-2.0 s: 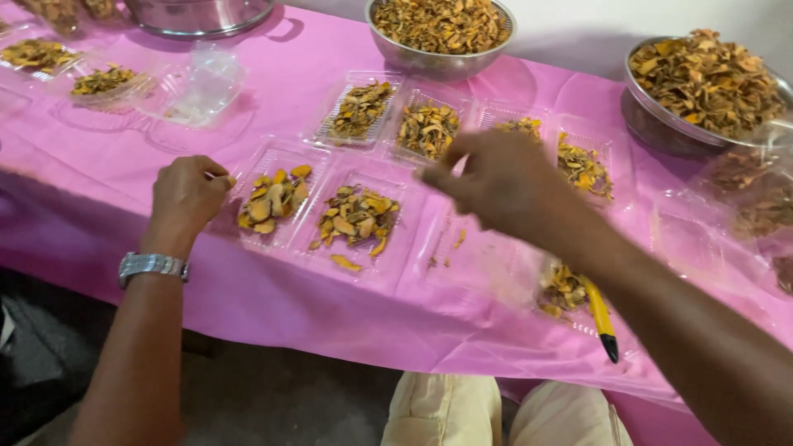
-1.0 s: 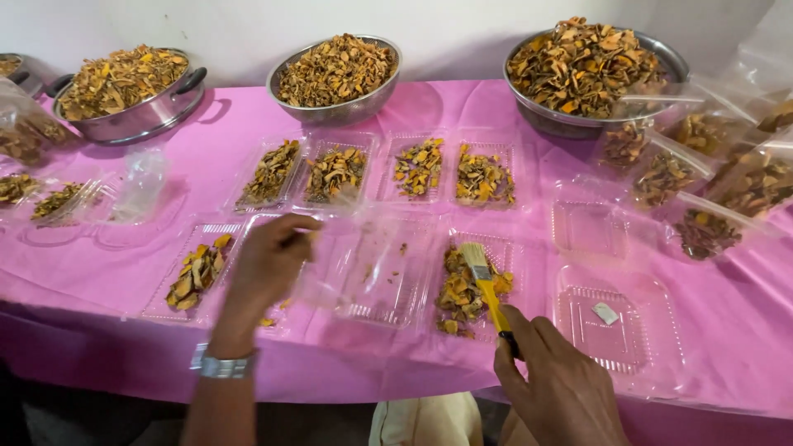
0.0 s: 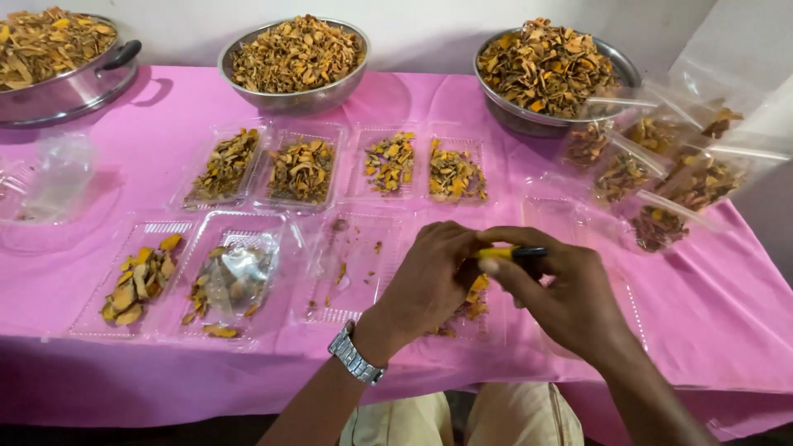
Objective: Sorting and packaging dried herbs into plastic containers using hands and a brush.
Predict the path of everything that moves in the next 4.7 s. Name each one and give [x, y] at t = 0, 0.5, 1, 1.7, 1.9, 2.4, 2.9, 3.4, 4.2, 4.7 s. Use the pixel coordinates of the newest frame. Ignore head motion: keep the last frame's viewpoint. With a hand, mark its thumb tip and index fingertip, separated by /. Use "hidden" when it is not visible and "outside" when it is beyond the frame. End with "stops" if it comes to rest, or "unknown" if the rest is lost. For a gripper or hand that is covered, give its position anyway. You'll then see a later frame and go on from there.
yellow-handled paintbrush: [502, 253] [562, 218] [570, 239] [536, 307] [538, 312] [543, 314] [721, 324] [621, 321] [651, 305] [665, 319]
orange dried herb slice: hidden hidden [454, 277] [449, 260] [450, 261] [453, 270] [582, 330] stops
left hand: [494, 255]/[487, 268] [469, 284]/[464, 276] [454, 288]/[466, 276] [459, 267]/[459, 261] [460, 267]/[460, 257] [453, 280]/[459, 267] [534, 286]/[535, 265] [455, 281]/[464, 279] [505, 271]/[511, 265] [464, 326]/[475, 310]
right hand: [496, 260]/[492, 239] [569, 197]/[566, 207] [570, 234]/[563, 233] [543, 330]/[539, 302] [545, 335]/[535, 312] [568, 329]/[552, 313] [755, 341]/[727, 326] [646, 337]/[627, 322] [680, 328]/[655, 313] [702, 342]/[677, 326]

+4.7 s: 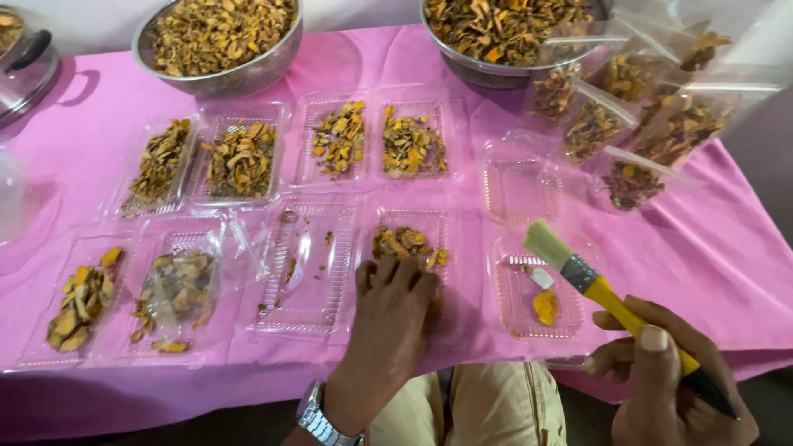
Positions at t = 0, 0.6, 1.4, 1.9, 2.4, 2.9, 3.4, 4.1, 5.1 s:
yellow-handled paintbrush: [613, 304] [493, 330] [613, 329] [508, 329] [475, 325] [654, 319] [631, 322] [461, 333] [521, 348]
small tan dried herb slice: hidden [411, 264] [556, 319] [556, 319] [556, 319] [556, 319] hidden hidden hidden
pale yellow dried herb slice: hidden hidden hidden [410, 257] [418, 257] [529, 269] [538, 294] [538, 294] hidden
small yellow dried herb slice: hidden hidden hidden hidden hidden hidden hidden [384, 276] [539, 278]
left hand: [423, 311]/[433, 293] [415, 267]/[412, 264] [387, 291]/[390, 253] [398, 271]/[407, 254] [408, 273]/[413, 253] [515, 276]/[526, 274] [410, 275]/[417, 260] [393, 282]/[391, 273] [433, 278]/[427, 266]
right hand: [656, 324]/[635, 303] [521, 340]/[504, 324] [659, 346]/[633, 327] [533, 347]/[519, 325] [505, 342]/[493, 321] [706, 348]/[682, 323] [678, 344]/[652, 326] [485, 360]/[473, 337] [563, 369]/[540, 350]

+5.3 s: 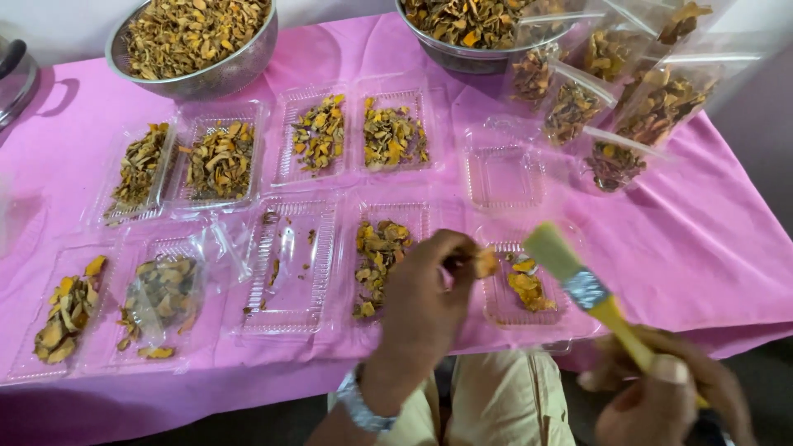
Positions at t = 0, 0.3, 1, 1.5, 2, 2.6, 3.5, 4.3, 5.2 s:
yellow-handled paintbrush: [616, 322] [628, 324] [506, 312] [459, 316] [654, 308] [542, 314] [627, 320] [537, 308] [625, 299]
orange-tan dried herb slice: [486, 263] [543, 291] [543, 291] [543, 291] [543, 291] hidden hidden hidden hidden
long dried herb slice: hidden hidden hidden hidden hidden [387, 245] [512, 268] hidden hidden
orange-brown dried herb slice: hidden hidden hidden hidden hidden hidden hidden [402, 235] [495, 251]
left hand: [486, 267]/[477, 259] [448, 245]/[449, 227] [378, 255]/[386, 247] [392, 271]/[399, 255] [493, 277]/[512, 259] [375, 266]/[384, 250] [496, 275]/[496, 270] [397, 236]/[392, 241] [495, 250]/[489, 251]
right hand: [661, 357]/[639, 330] [680, 355]/[651, 331] [528, 338]/[520, 310] [486, 336]/[475, 312] [701, 345]/[683, 311] [572, 337]/[554, 313] [665, 343]/[651, 318] [569, 320]/[553, 306] [665, 324]/[643, 299]

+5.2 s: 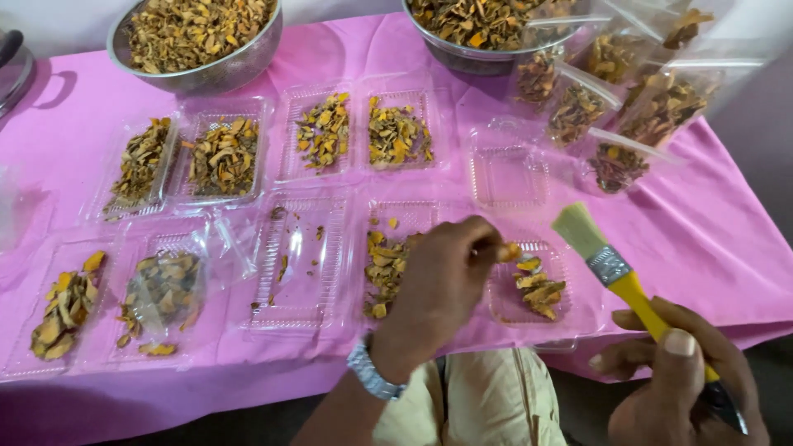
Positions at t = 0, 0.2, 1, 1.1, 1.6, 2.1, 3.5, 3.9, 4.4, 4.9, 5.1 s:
yellow-handled paintbrush: [638, 301] [652, 307] [521, 310] [500, 301] [515, 299] [688, 316] [674, 311] [625, 290] [529, 312] [576, 303] [661, 312]
orange-brown dried herb slice: [508, 251] [543, 297] hidden hidden hidden hidden hidden hidden hidden hidden hidden
yellow-brown dried herb slice: hidden hidden [419, 228] [416, 228] [420, 238] [536, 261] hidden hidden hidden hidden hidden
tan dried herb slice: hidden hidden hidden hidden hidden hidden [533, 257] [548, 265] hidden hidden hidden
brown dried herb slice: hidden hidden hidden hidden hidden hidden hidden hidden [422, 243] [465, 252] [532, 261]
left hand: [506, 251]/[500, 251] [474, 234]/[475, 217] [415, 232]/[423, 224] [414, 229]/[418, 223] [418, 239]/[426, 232] [524, 265]/[531, 255] [522, 263]/[527, 260] [401, 280]/[426, 258] [425, 248]/[426, 245] [458, 248]/[464, 247] [533, 269]/[529, 259]
right hand: [680, 326]/[655, 301] [698, 331]/[673, 308] [550, 330]/[537, 306] [519, 327]/[511, 297] [544, 317]/[530, 296] [748, 332]/[710, 313] [726, 336]/[696, 313] [677, 322]/[652, 295] [566, 333]/[551, 308] [606, 334]/[595, 309] [701, 340]/[678, 314]

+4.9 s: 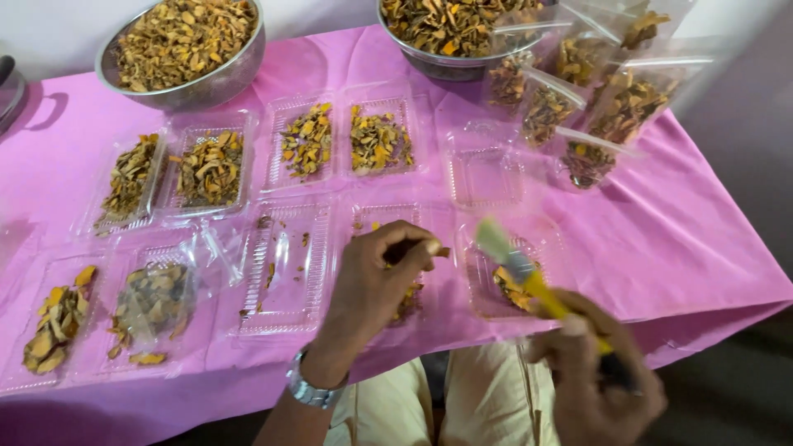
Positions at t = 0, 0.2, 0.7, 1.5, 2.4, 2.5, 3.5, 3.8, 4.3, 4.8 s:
yellow-handled paintbrush: [545, 295] [624, 299] [562, 295] [477, 309] [603, 283] [606, 284] [549, 313] [672, 313] [545, 303] [499, 316]
brown dried herb slice: [441, 251] [505, 257] hidden hidden hidden hidden hidden hidden hidden hidden
orange dried herb slice: hidden hidden hidden hidden hidden hidden [467, 262] [518, 260] hidden hidden
left hand: [434, 249]/[440, 247] [506, 265]/[503, 256] [382, 277]/[395, 264] [405, 250]/[407, 251] [344, 277]/[372, 249] [352, 269]/[372, 251] [463, 252]/[460, 249] [518, 261]/[520, 253] [367, 309]/[393, 290] [389, 284]/[392, 283]
right hand: [573, 322]/[564, 299] [659, 323]/[640, 300] [595, 314]/[583, 292] [509, 327]/[494, 305] [644, 297]/[621, 283] [645, 299]/[622, 286] [600, 317]/[575, 310] [726, 330]/[692, 314] [580, 308]/[561, 297] [525, 328]/[510, 313]

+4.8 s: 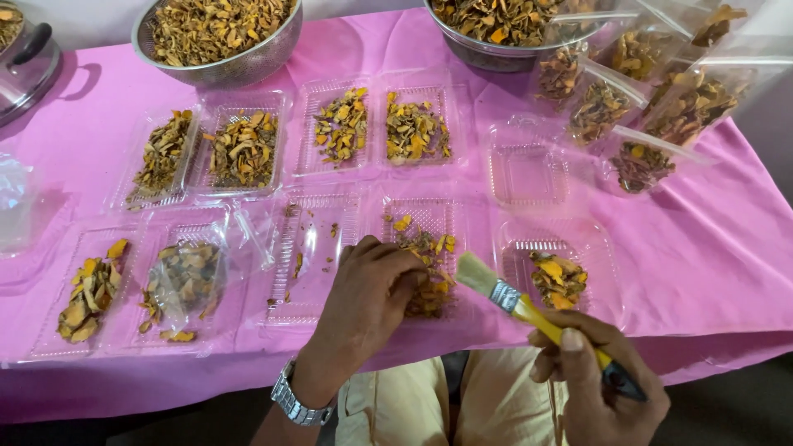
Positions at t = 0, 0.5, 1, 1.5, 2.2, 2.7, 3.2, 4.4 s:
yellow-handled paintbrush: [541, 322] [520, 339] [680, 326] [643, 319] [582, 331] [490, 323] [511, 310] [540, 326]
small tan dried herb slice: [421, 269] [438, 266] [552, 266] hidden hidden hidden hidden hidden
yellow dried herb slice: hidden hidden hidden hidden [422, 267] [413, 255] [435, 245] [476, 234]
left hand: [421, 280]/[424, 278] [431, 271]/[432, 264] [536, 272]/[525, 282] [435, 312]/[443, 300] [420, 265]/[418, 262] [413, 253]/[410, 253] [426, 247]/[422, 247] [467, 246]/[465, 232]
right hand: [571, 337]/[552, 319] [547, 344]/[527, 330] [729, 353]/[704, 333] [690, 335]/[666, 316] [609, 348]/[593, 323] [517, 345]/[501, 329] [534, 332]/[520, 315] [572, 354]/[552, 346]

